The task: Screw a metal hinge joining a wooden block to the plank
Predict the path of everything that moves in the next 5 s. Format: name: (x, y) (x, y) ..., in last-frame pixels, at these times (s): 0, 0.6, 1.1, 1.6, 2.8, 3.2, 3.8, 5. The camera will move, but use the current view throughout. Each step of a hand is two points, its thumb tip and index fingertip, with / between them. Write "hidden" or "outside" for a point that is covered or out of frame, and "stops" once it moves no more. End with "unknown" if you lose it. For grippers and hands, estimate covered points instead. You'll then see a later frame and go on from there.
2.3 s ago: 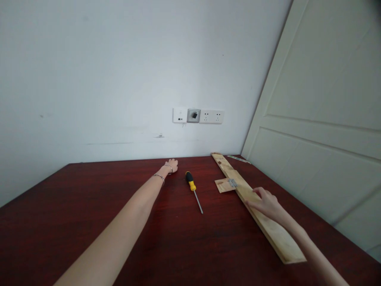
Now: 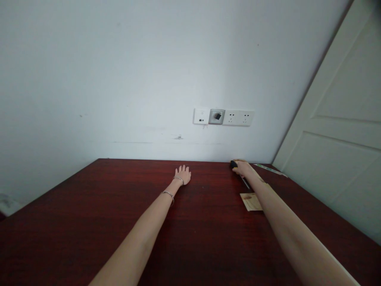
left hand: (190, 172)/(188, 168) (190, 172)/(188, 168) (186, 175)/(183, 168) (157, 177)/(153, 172) (155, 180)/(153, 175) (170, 173)/(168, 167) (239, 173)/(242, 174) unknown
right hand: (232, 169)/(234, 167) (236, 167)/(239, 165) (208, 176)/(209, 171) (186, 182)/(188, 176) (190, 184)/(191, 178) (251, 192)/(256, 177) (305, 261)/(320, 239) (297, 266)/(314, 237)

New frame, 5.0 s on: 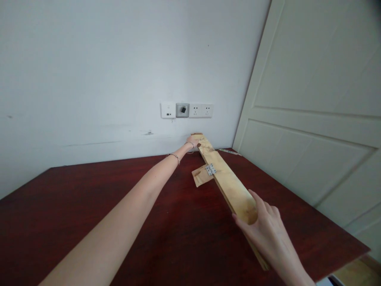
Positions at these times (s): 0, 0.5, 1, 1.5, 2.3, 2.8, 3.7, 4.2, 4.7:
yellow and black screwdriver: (206, 158) (206, 158) (206, 158) (206, 158) (206, 158) (206, 158) (206, 158) (205, 156) (196, 154)
wooden plank with hinged block: (219, 170) (168, 189) (166, 195) stops
right hand: (237, 212)/(247, 191) (181, 234)/(191, 209) (174, 247)/(184, 221) (176, 245)/(187, 222) (170, 248)/(181, 224) (183, 224)/(191, 202) (200, 154)/(205, 152) (201, 156)/(205, 154) unknown

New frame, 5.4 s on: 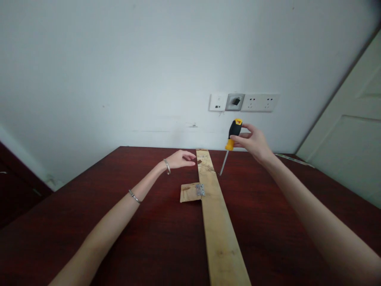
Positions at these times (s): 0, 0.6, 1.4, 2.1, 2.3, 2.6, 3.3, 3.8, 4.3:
yellow and black screwdriver: (230, 144) (207, 155) (207, 152) (205, 155) (204, 155) (202, 155) (200, 153) (195, 152) (195, 148)
left hand: (195, 165)/(196, 159) (195, 206)/(198, 182) (194, 207)/(198, 185) stops
right hand: (229, 137)/(235, 127) (208, 151)/(213, 137) (208, 154)/(211, 139) (206, 156)/(209, 141) (206, 156)/(208, 142) (206, 156)/(209, 142) (208, 156)/(208, 142) (200, 152)/(204, 148) (206, 154)/(202, 137)

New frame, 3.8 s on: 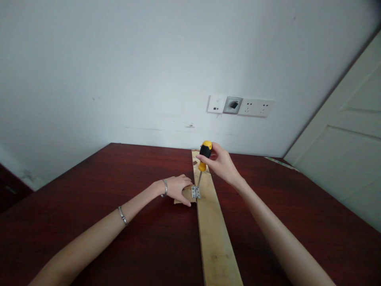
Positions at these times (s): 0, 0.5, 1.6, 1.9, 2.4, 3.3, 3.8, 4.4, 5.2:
right hand: (198, 156)/(202, 152) (205, 158)/(201, 140) (202, 157)/(199, 142) (204, 157)/(200, 140) (205, 156)/(201, 140) (205, 156)/(200, 141) (205, 157)/(200, 141) (203, 155)/(200, 143) (205, 154)/(201, 141)

